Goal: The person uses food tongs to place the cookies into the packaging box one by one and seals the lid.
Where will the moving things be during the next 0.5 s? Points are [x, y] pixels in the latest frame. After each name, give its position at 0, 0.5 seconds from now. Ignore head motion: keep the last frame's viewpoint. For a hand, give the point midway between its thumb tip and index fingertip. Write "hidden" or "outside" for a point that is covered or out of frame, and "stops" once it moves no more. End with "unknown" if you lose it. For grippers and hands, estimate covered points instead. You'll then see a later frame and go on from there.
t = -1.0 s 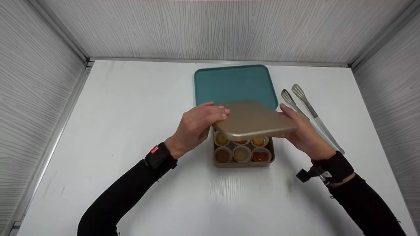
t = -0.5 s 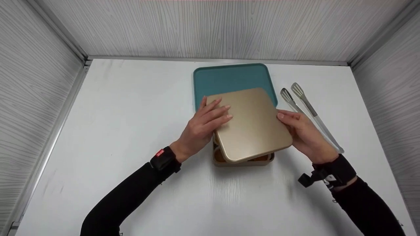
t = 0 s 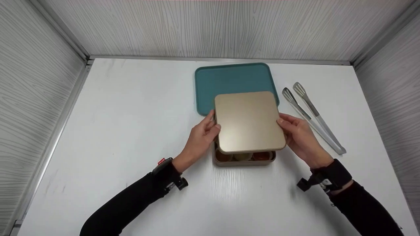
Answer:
gold square tin lid: [249, 122] [245, 131]
left hand: [211, 113] [215, 125]
right hand: [273, 114] [269, 124]

